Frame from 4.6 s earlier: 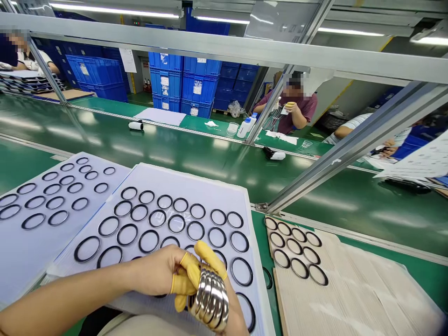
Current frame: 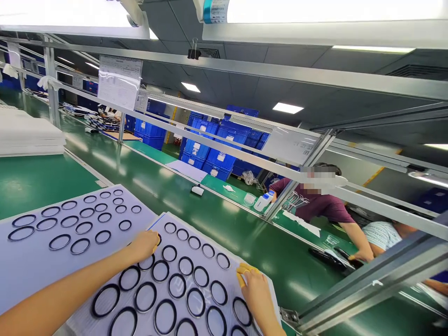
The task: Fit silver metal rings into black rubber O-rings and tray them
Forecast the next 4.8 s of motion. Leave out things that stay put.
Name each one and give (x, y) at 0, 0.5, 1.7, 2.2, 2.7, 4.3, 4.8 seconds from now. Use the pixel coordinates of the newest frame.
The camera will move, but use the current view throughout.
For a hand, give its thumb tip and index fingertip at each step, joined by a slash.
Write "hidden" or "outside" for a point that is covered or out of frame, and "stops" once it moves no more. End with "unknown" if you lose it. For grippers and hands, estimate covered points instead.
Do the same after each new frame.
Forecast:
silver and black ring: (155, 240) (163, 238) outside outside outside outside outside
silver and black ring: (244, 272) (274, 330) hidden hidden hidden hidden hidden
left hand: (159, 248)/(157, 243) (170, 241)/(168, 246) (228, 332)/outside (218, 331)/outside (211, 324)/(209, 330) (217, 335)/outside (210, 331)/(215, 323)
right hand: (242, 276)/(238, 274) (276, 334)/(262, 334) unknown

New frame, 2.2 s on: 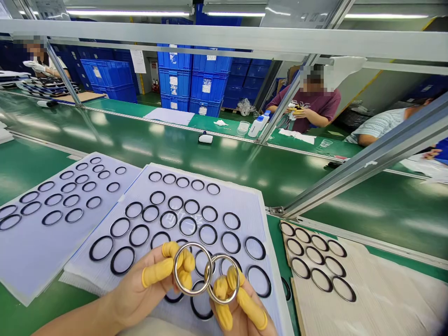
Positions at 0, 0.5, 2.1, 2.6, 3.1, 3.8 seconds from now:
stack of silver metal rings: hidden hidden hidden hidden (234, 250) (247, 226)
silver and black ring: (193, 269) (185, 269) (193, 286) (192, 285) hidden hidden
left hand: (174, 260)/(185, 266) (176, 252)/(181, 253) (178, 262)/(186, 266) (165, 263)/(179, 250) (163, 236)/(173, 229) (159, 203)/(155, 202)

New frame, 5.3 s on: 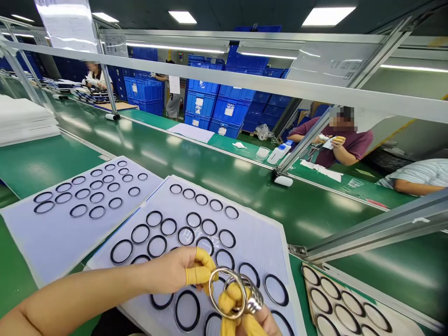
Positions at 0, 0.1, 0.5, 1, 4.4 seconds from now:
stack of silver metal rings: (237, 292) (242, 275) (233, 240) (252, 259) (227, 324)
left hand: (218, 272)/(210, 278) (207, 255)/(206, 259) (191, 227)/(188, 227) (193, 229)/(190, 229) (232, 312)/(245, 325)

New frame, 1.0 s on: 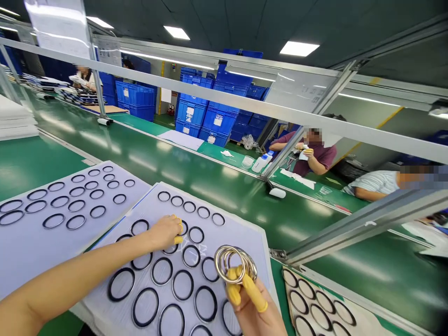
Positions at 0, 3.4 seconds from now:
stack of silver metal rings: (235, 264) (211, 333)
left hand: (180, 237)/(177, 237) (216, 319)/(227, 330)
right hand: (246, 275)/(236, 279) outside

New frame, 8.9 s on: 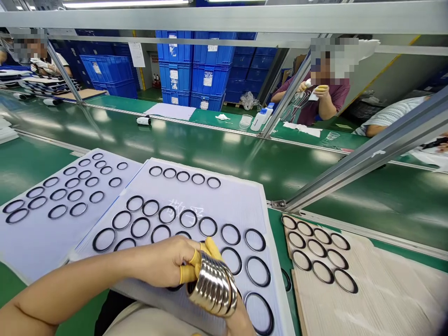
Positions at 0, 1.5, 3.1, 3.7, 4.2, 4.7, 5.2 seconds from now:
stack of silver metal rings: (213, 286) (230, 287) hidden (321, 279) (290, 294) (297, 294) (304, 270)
left hand: (208, 277)/(206, 294) (210, 274)/(200, 292) (206, 260)/(215, 261) (223, 272)/(232, 273) (232, 282)/(239, 277) (227, 283)/(238, 278) (233, 280)/(239, 274)

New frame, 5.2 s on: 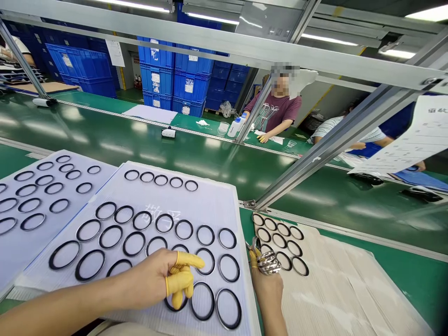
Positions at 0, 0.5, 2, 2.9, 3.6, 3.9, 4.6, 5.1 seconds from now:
stack of silver metal rings: (266, 260) (273, 290) (216, 290) (203, 294) (200, 296) (201, 300) (202, 300) (212, 306)
left hand: (198, 277)/(207, 271) (205, 276)/(216, 264) (202, 276)/(190, 311) (199, 290)/(183, 300) (187, 282)/(193, 302) (172, 297)/(164, 312) (183, 332)/outside (194, 315)/outside
right hand: (250, 253)/(251, 249) (244, 268)/(240, 261) outside/(193, 249) (177, 328)/(186, 254) outside/(163, 309) outside/(165, 331) outside/(172, 302) outside/(190, 263)

